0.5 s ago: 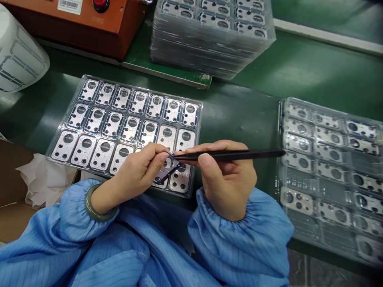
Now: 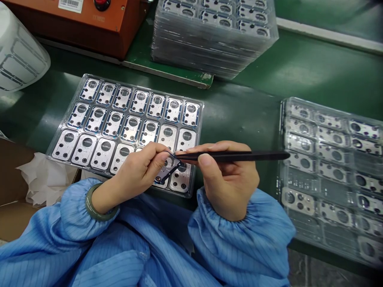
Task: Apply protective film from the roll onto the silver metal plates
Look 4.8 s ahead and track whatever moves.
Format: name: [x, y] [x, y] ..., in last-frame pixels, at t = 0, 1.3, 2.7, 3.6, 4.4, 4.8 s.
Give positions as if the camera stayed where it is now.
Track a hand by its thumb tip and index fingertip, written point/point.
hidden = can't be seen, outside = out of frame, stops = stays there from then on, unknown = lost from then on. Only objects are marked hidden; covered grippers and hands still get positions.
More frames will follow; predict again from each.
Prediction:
black tweezers: [232, 156] [231, 155] [232, 157] [232, 157] [222, 150] [229, 148]
left hand: [166, 156]/[169, 156] [167, 156]/[169, 158] [167, 156]/[168, 159] [169, 156]/[162, 164] [167, 152]/[161, 161] [164, 151]/[161, 156]
right hand: [200, 154]/[210, 148] [199, 152]/[212, 148] [199, 153]/[212, 148] [199, 154]/[212, 149] [202, 147]/[207, 146] [210, 146]/[200, 147]

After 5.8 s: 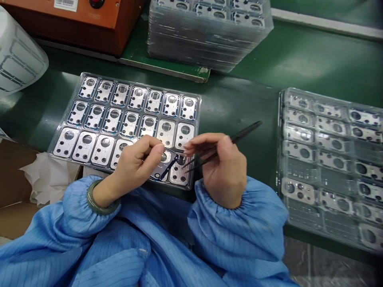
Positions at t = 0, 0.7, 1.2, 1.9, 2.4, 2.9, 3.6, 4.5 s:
black tweezers: [223, 146] [235, 150] [231, 146] [232, 145] [229, 144] [236, 147] [246, 133] [204, 129]
silver metal plate: [165, 165] [165, 165] [166, 165] [166, 165] [165, 165] [163, 164] [160, 152] [161, 141]
left hand: [162, 147]/[161, 156] [163, 147]/[161, 156] [164, 148]/[163, 157] [163, 148]/[162, 157] [163, 148]/[161, 157] [160, 145]/[159, 153] [157, 136]/[156, 142] [158, 138]/[152, 133]
right hand: [219, 136]/[192, 144] [210, 146]/[201, 142] [211, 143]/[202, 141] [210, 141]/[204, 141] [205, 138]/[202, 141] [214, 142]/[207, 142] [220, 129]/[209, 143] [172, 158]/[172, 161]

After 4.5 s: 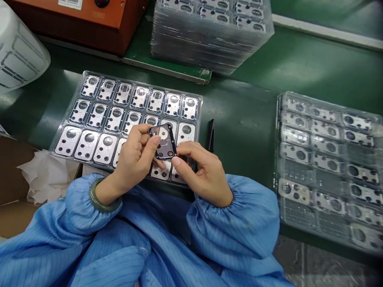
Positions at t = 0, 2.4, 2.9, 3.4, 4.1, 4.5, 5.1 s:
silver metal plate: [163, 141] [168, 128] stops
clear blue-edged film piece: hidden hidden hidden [12, 78] outside [20, 102] [149, 129]
white roll of protective film: [17, 48] [17, 48] [12, 52] [13, 54] outside stops
right hand: [174, 157]/[175, 161] [196, 129]/[192, 133] unknown

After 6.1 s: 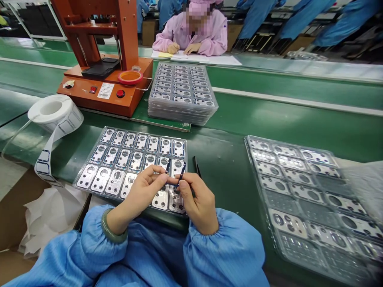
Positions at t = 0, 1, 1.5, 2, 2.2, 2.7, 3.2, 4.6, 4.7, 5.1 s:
clear blue-edged film piece: [175, 172] [180, 167] [178, 173] [178, 171] [177, 167] [179, 163] [178, 163] [179, 169] stops
left hand: [169, 174]/[165, 174] [173, 167]/[173, 168] [172, 173]/[175, 171] [172, 170]/[175, 170] [172, 162]/[173, 163] [170, 161]/[173, 163] [169, 160]/[172, 163] [173, 170]/[174, 174] stops
right hand: [182, 182]/[176, 180] [186, 176]/[185, 180] [183, 177]/[181, 181] [183, 172]/[182, 177] [181, 163]/[181, 168] [185, 163]/[184, 168] [183, 163]/[182, 167] [183, 171]/[186, 179] stops

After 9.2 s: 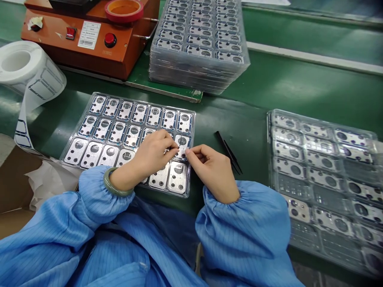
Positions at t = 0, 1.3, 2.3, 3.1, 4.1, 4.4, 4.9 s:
silver metal plate: [181, 147] [181, 147] [197, 134] [196, 131] [192, 137] [192, 137] [187, 142]
clear blue-edged film piece: [182, 147] [182, 146] [197, 134] [196, 131] [192, 137] [192, 137] [187, 142]
left hand: [176, 148]/[176, 150] [176, 152]/[176, 148] [176, 143]/[186, 136] [180, 149]/[192, 130] [181, 141]/[184, 140] [183, 141]/[183, 141] [176, 137]/[181, 141]
right hand: [187, 151]/[187, 157] [186, 155]/[187, 157] [196, 146]/[199, 146] [198, 145]/[202, 144] [190, 153]/[192, 151] [189, 154]/[192, 151] [186, 158]/[189, 157]

